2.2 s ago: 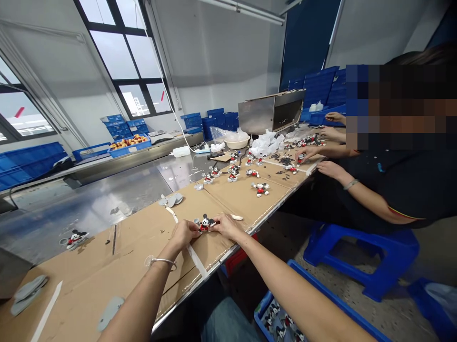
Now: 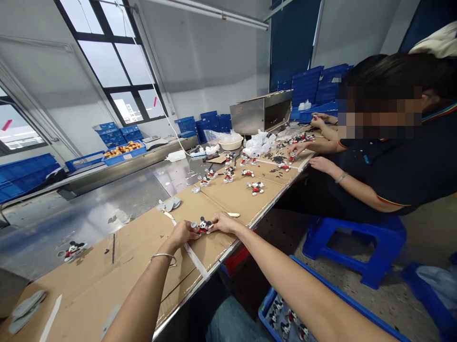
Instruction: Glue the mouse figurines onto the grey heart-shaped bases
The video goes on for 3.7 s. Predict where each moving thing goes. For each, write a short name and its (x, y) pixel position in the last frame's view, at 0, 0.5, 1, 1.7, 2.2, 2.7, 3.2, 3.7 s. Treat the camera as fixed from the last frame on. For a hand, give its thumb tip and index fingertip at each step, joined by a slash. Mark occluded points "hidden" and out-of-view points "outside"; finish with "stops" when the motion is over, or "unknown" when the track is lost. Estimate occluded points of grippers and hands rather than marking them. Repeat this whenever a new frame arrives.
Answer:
right hand: (206, 227)/(209, 227) (206, 228)/(209, 226) (207, 229)/(210, 227) (207, 229)/(209, 228) (204, 227)/(202, 220) stops

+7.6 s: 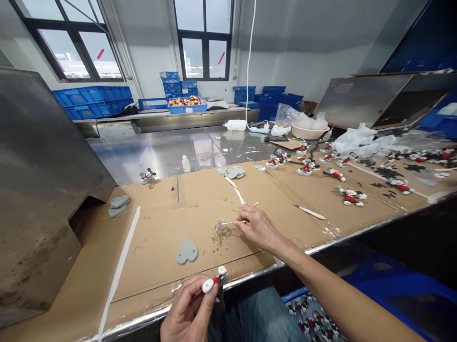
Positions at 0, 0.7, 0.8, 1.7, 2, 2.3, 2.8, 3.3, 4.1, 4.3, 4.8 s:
mouse figurine with red shorts: (216, 282) (228, 295) (228, 297) (223, 290) (222, 288) (221, 286) (222, 291) (222, 295) (216, 290) (215, 289) (211, 287)
thin wooden glue stick: (233, 223) (239, 292) (238, 293) (233, 221) (233, 221) (232, 223) (233, 284) (235, 285) (233, 221) (233, 221) (234, 242)
left hand: (218, 289)/(210, 286) (228, 306)/(225, 304) (228, 307)/(226, 306) unknown
right hand: (235, 220)/(237, 228) (236, 286)/(241, 298) (236, 286)/(241, 299) (237, 218)/(236, 226) (237, 219)/(237, 226) (234, 221)/(235, 228) (234, 276)/(238, 289) (236, 277)/(240, 290) (237, 217)/(236, 224) (237, 219)/(238, 225) (235, 236)/(239, 244)

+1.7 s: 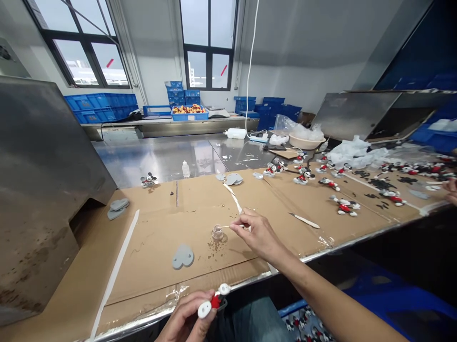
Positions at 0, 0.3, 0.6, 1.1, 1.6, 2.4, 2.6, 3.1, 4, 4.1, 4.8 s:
mouse figurine with red shorts: (217, 293) (216, 290) (215, 289) (216, 294) (216, 297) (210, 292) (209, 291) (205, 290) hidden hidden hidden
thin wooden glue stick: (229, 226) (229, 226) (229, 228) (227, 287) (228, 287) (230, 226) (229, 226) (229, 246) (231, 268) (228, 231) (230, 228)
right hand: (233, 223)/(232, 231) (234, 224)/(233, 232) (230, 226)/(231, 233) (228, 279)/(231, 292) (229, 279)/(233, 292) (233, 223)/(233, 230) (234, 224)/(234, 231) (230, 240)/(234, 249) (234, 258)/(236, 268) (232, 231)/(232, 238) (235, 226)/(235, 234)

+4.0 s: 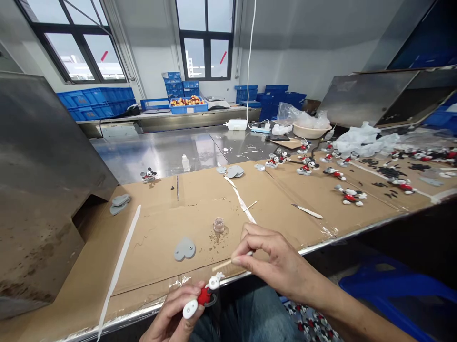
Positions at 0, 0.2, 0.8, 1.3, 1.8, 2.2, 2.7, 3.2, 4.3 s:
mouse figurine with red shorts: hidden hidden hidden (203, 283) (202, 291) (202, 292) hidden hidden (202, 293)
thin wooden glue stick: (231, 261) (228, 224) (231, 221) (231, 251) (233, 267) (233, 269) (230, 222) (230, 222) (229, 271)
right hand: (234, 251)/(236, 261) (232, 224)/(232, 231) (236, 219)/(236, 227) (232, 245)/(238, 253) (236, 264)/(240, 274) (236, 265)/(239, 276) (235, 220)/(234, 227) (234, 220)/(234, 227) (230, 267)/(236, 279)

